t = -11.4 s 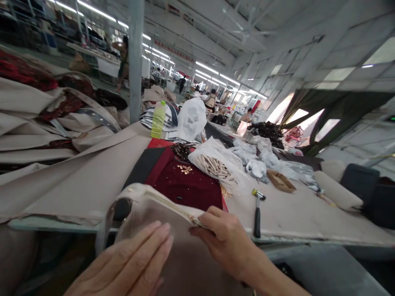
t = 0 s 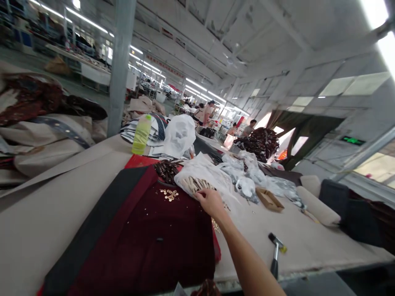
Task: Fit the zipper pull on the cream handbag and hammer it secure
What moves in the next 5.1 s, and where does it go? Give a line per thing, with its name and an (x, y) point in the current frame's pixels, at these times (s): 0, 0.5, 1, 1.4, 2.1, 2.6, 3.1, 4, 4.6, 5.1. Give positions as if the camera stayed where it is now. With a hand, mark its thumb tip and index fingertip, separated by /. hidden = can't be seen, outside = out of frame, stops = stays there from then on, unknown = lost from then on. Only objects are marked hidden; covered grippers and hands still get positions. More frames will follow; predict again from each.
cream leather zipper pull: hidden (196, 197) (130, 275) outside outside outside outside outside outside outside
right hand: (197, 195)/(198, 196) (190, 198)/(194, 204) outside unknown

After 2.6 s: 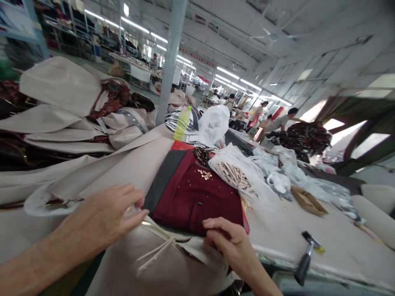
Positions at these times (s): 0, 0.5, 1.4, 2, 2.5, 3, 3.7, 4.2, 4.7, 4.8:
cream handbag: (157, 263) (156, 266) (157, 268) (152, 268) (153, 267) (175, 265) (177, 234) (183, 241) (177, 254) (175, 253)
cream leather zipper pull: (156, 253) (178, 247) (209, 240) (192, 240) (192, 241) (195, 233) (193, 212) (203, 218) stops
yellow-tipped hammer with black handle: (307, 255) (307, 255) (307, 255) (307, 255) (307, 255) (307, 255) (307, 255) (310, 250) (289, 226) (257, 220)
left hand: (143, 206)/(136, 207) (152, 212)/(139, 212) (148, 211)/(139, 208) stops
right hand: (208, 230)/(203, 227) (162, 280)/(173, 268) (196, 231)/(193, 229) (184, 239)/(175, 239) (184, 244)/(177, 242) (184, 252)/(197, 245) (200, 213)/(195, 216) (297, 251)/(299, 255) (291, 252)/(292, 237) (265, 240)/(261, 223)

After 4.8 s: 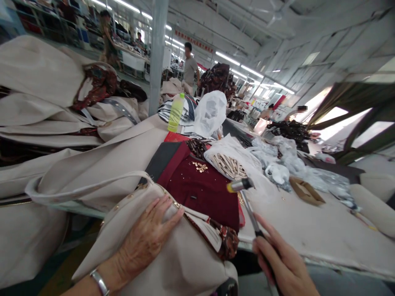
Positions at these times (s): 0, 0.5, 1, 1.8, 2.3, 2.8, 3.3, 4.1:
cream handbag: (164, 251) (157, 250) (157, 248) (162, 245) (162, 243) (165, 249) (175, 241) (175, 244)
cream leather zipper pull: (196, 214) (196, 214) (196, 214) (189, 207) (183, 212) (185, 205) (190, 203) (198, 201)
yellow-tipped hammer with black handle: (252, 215) (216, 188) (222, 194) (191, 181) (176, 185) (179, 172) (177, 186) (191, 201)
left hand: (163, 222)/(183, 211) (160, 222)/(183, 210) (159, 225)/(183, 212) (171, 220)/(178, 211) (160, 234)/(168, 229) (156, 228)/(173, 209) (173, 216)/(187, 201) (175, 218)/(189, 205)
right hand: (260, 236)/(257, 217) (228, 218)/(225, 192) (231, 220)/(230, 199) (196, 208)/(194, 200) (176, 212)/(181, 203) (182, 209)/(185, 197) (193, 203)/(191, 201) (209, 225)/(199, 206)

